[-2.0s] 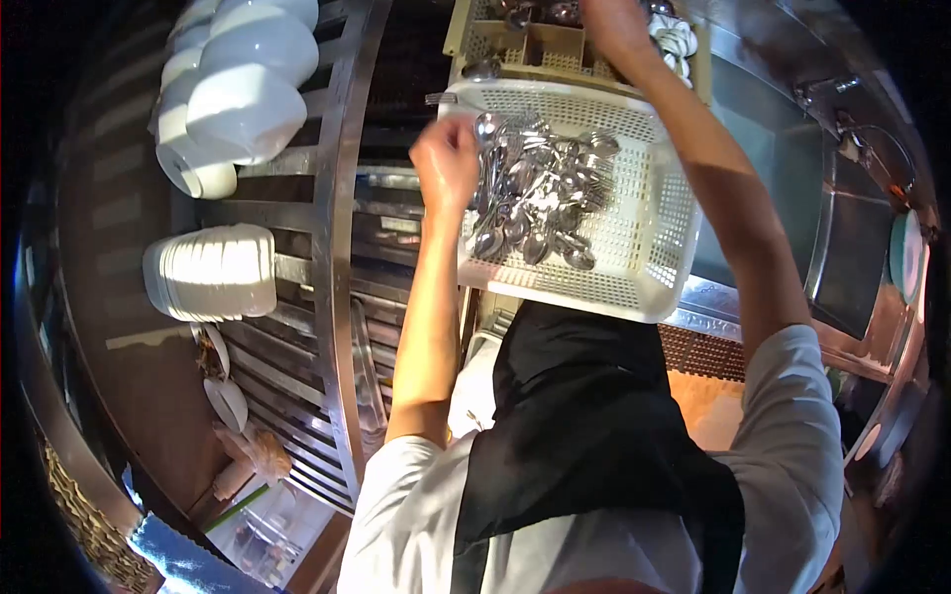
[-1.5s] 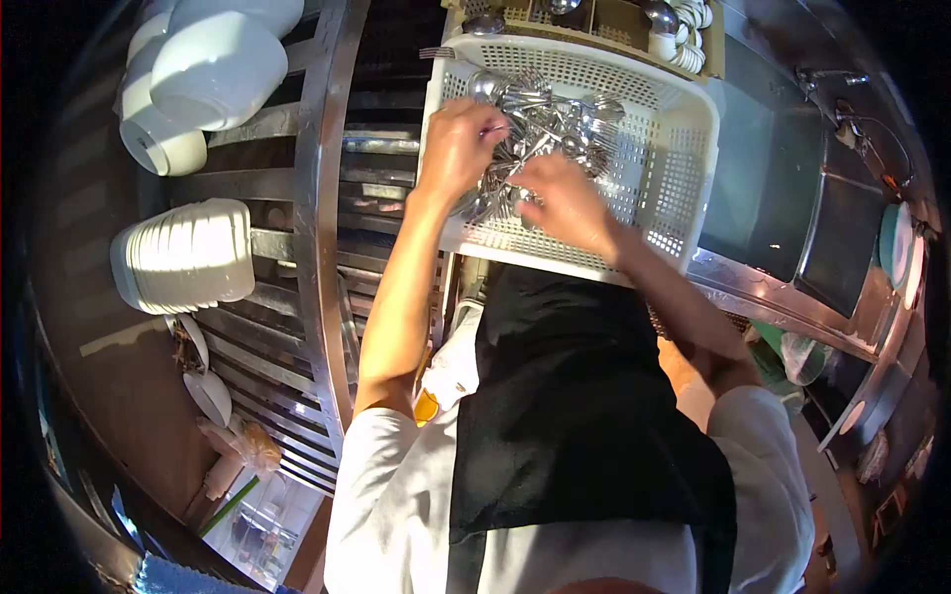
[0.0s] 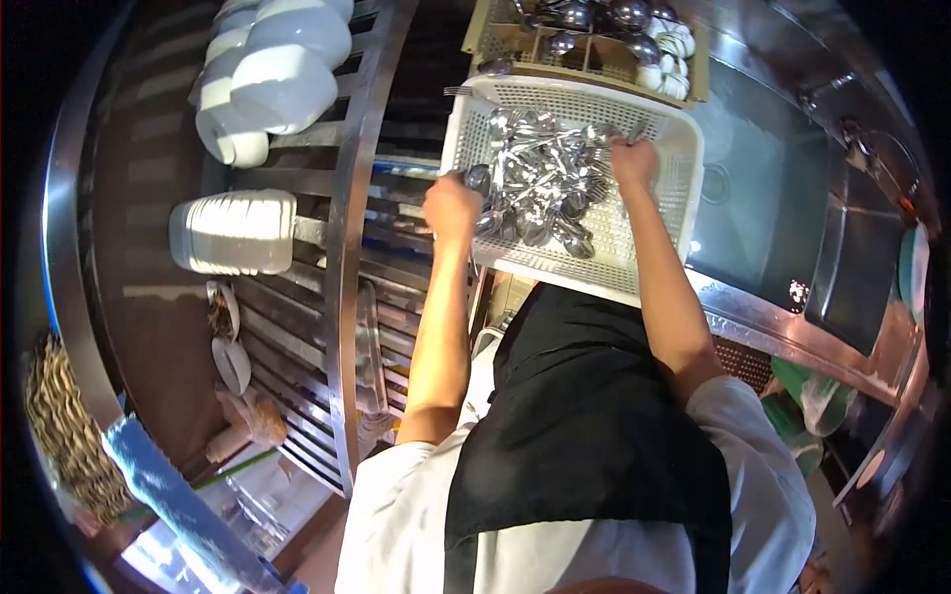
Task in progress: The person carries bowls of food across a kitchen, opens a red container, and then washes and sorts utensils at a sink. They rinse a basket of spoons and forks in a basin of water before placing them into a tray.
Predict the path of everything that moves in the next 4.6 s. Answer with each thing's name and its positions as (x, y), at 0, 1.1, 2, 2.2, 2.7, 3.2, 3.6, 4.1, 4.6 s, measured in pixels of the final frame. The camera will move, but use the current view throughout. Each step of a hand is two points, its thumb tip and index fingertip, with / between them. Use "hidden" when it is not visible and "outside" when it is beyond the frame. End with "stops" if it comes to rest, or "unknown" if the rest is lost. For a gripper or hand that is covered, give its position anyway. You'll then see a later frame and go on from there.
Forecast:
bunch of metal spoons: (474, 181) (466, 172) (555, 223) (552, 225) (550, 219) (536, 175) (497, 176) (539, 152) (509, 181)
left hand: (467, 185)/(459, 177) (463, 175)/(463, 155) (535, 233)/(544, 232) (536, 224)/(543, 223) (531, 225)/(546, 226) (546, 179)/(552, 154) (506, 155)/(506, 153) (556, 124)/(555, 114) (520, 188)/(510, 176)
right hand: (606, 143)/(621, 153) (538, 235)/(528, 234) (612, 241)/(621, 240) (643, 206)/(650, 203) (690, 184)/(692, 171) (590, 156)/(583, 148) (585, 132)/(586, 120) (547, 107)/(549, 96) (596, 180)/(602, 191)

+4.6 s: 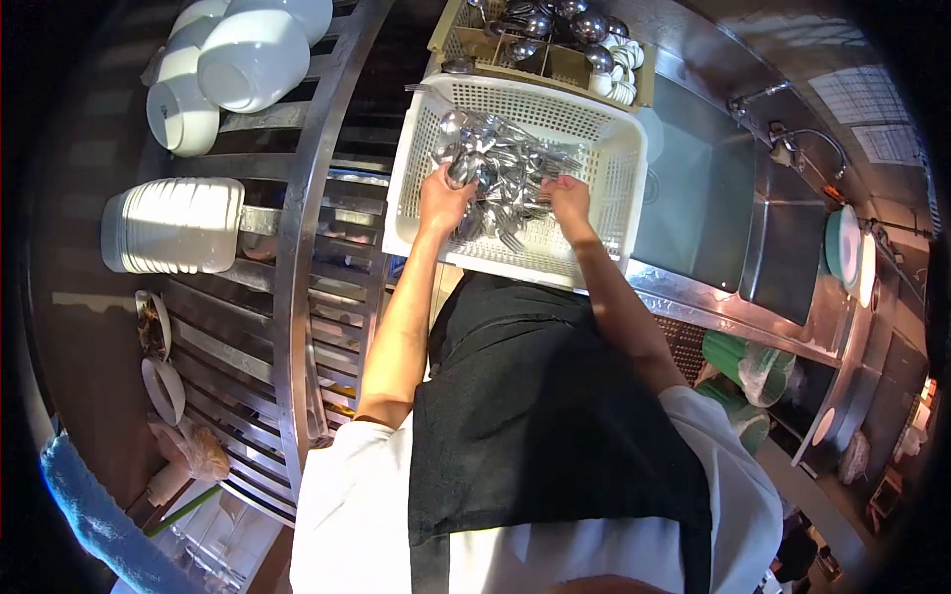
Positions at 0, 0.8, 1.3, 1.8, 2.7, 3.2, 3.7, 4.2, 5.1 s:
bunch of metal spoons: (465, 175) (529, 147) (488, 167) (489, 180) outside hidden hidden hidden hidden
metal fork: (425, 89) (425, 89) (425, 89) (425, 89) (425, 89) (425, 89) (425, 89) (425, 89) (459, 68)
left hand: (477, 182)/(466, 171) (554, 134)/(543, 126) (510, 139)/(507, 142) (504, 146)/(500, 146) outside (514, 86)/(513, 83) (514, 237)/(515, 230) (484, 189)/(483, 181) (421, 82)/(409, 82)
right hand: (543, 179)/(547, 190) (596, 124)/(600, 129) (527, 138)/(525, 136) (537, 159)/(534, 153) (686, 302)/(681, 301) (552, 201)/(563, 196) (642, 58)/(643, 57) (553, 22)/(544, 10) (534, 51)/(523, 44)

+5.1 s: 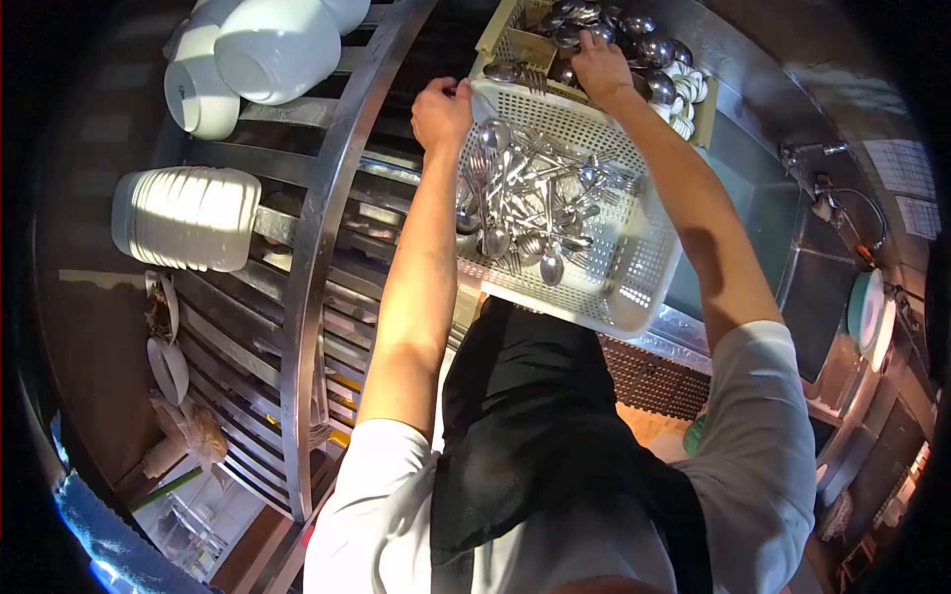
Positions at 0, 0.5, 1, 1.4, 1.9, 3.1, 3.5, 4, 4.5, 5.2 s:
bunch of metal forks: hidden hidden hidden hidden hidden hidden hidden (493, 147) (610, 183) (521, 155)
metal fork: (508, 77) (533, 83) stops
small metal ladle: (467, 220) (467, 220) (467, 220) (467, 220) (470, 236) (618, 62) (598, 56) stops
metal soup spoon: (493, 137) (490, 118) (486, 92) (481, 65) (531, 75) stops
left hand: (465, 88)/(451, 84) (522, 122)/(519, 118) (498, 135)/(508, 127) (471, 48)/(492, 43) (517, 179)/(511, 174) (482, 187)/(482, 183) (502, 188)/(491, 181) (501, 157)/(493, 150) (611, 195)/(616, 179) (534, 156)/(529, 178)
right hand: (591, 68)/(580, 57) (618, 29)/(625, 25) (585, 224)/(589, 208) (599, 269)/(610, 258) (584, 273)/(596, 260) (607, 92)/(620, 87) (580, 238)/(583, 229) (579, 210)/(579, 206) (614, 253)/(613, 243) (613, 237)/(617, 232)

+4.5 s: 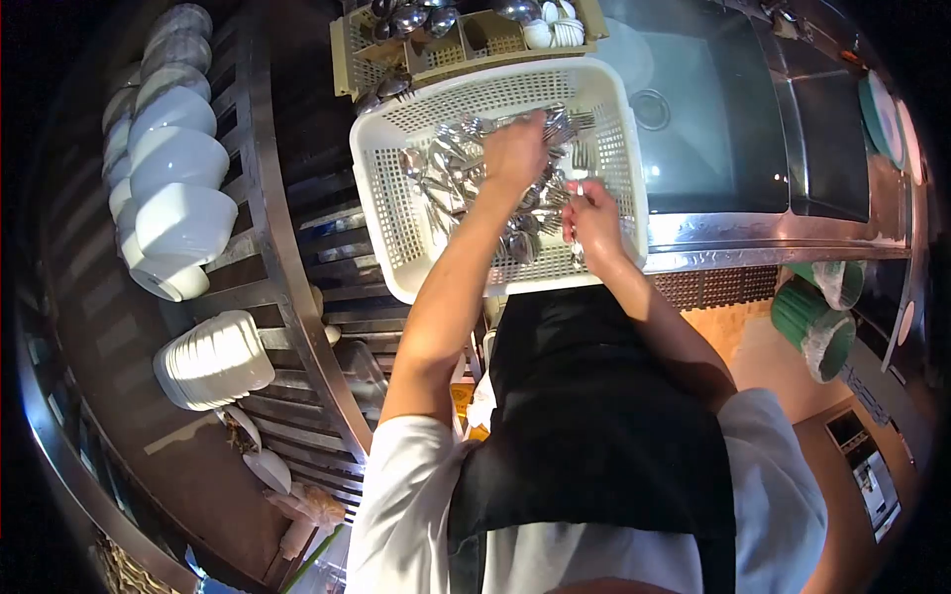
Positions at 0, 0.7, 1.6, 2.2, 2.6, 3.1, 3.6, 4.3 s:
bunch of metal forks: (532, 131) (428, 162) (428, 191) (410, 187) (410, 177) (408, 199) (411, 189) (465, 166)
left hand: (540, 141)/(535, 123) (439, 157)/(451, 175) (457, 186)/(464, 184) (429, 201)/(431, 202) (466, 202)/(466, 203) (420, 212)/(434, 221) (442, 184)/(457, 182) (487, 167)/(483, 161)
right hand: (572, 199)/(567, 188) (571, 179)/(573, 171) (583, 130)/(579, 122) (540, 141)/(540, 133) (540, 131)/(547, 126) (512, 145)/(514, 141) (491, 139)/(498, 134) (582, 209)/(580, 198)

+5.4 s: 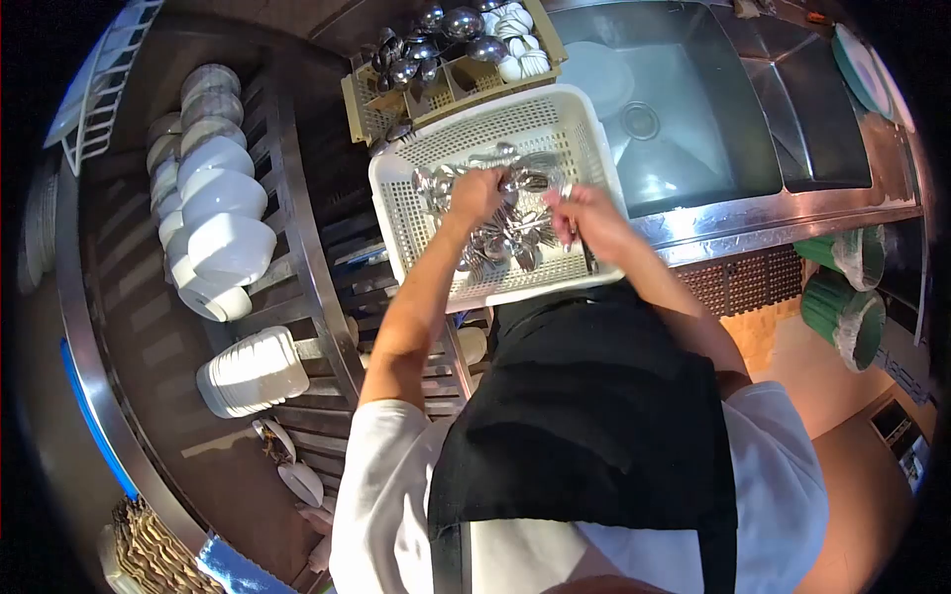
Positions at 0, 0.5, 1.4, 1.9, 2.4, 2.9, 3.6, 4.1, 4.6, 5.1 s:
bunch of metal forks: (498, 181) (420, 159) (451, 197) (456, 231) (388, 261) (389, 298) (404, 256) (435, 203) (411, 235) (353, 356)
left hand: (498, 186)/(502, 177) (443, 161)/(438, 179) (452, 170)/(472, 165) (440, 211)/(459, 200) (398, 234)/(390, 229) (395, 276)/(383, 259) (421, 266)/(422, 274) (445, 215)/(436, 219) (400, 220)/(422, 211) (368, 336)/(355, 324)
right hand: (559, 193)/(553, 199) (535, 240)/(560, 235) (473, 115)/(459, 108) (465, 176)/(463, 167) (450, 141)/(456, 131) (479, 202)/(466, 197) (501, 176)/(510, 163) (496, 171)/(495, 169) (476, 229)/(440, 233) (464, 230)/(454, 236)

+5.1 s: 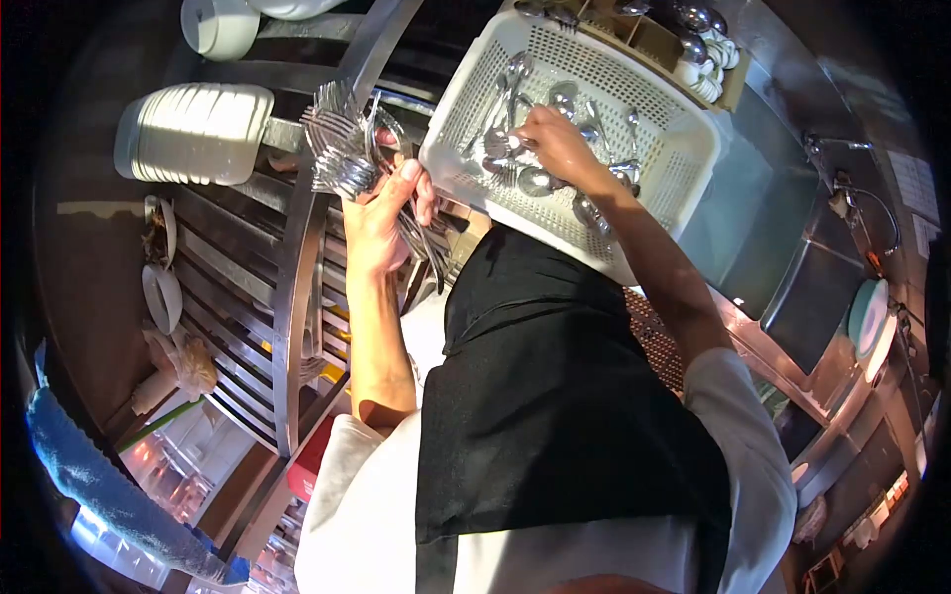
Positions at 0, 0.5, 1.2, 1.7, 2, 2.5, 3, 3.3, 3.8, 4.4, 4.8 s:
bunch of metal forks: (371, 175) (377, 204) (459, 106) (466, 130) (523, 142) outside outside outside (672, 47) (680, 56) (680, 56)
left hand: (416, 165)/(402, 140) (414, 192)/(427, 193) (490, 120)/(492, 113) (476, 96)/(478, 104) (541, 120)/(538, 123) outside (696, 4)/outside outside (677, 69)/(663, 33) (655, 69)/(677, 52) (623, 104)/(624, 95)
right hand: (539, 140)/(524, 137) (556, 99)/(554, 100) (547, 141)/(546, 135) (600, 173)/(598, 160) (613, 173)/(619, 165) (723, 146)/(727, 130) (703, 246)/(705, 235) (679, 195)/(678, 186) (647, 198)/(647, 185) (702, 99)/(706, 94) (647, 162)/(652, 159)

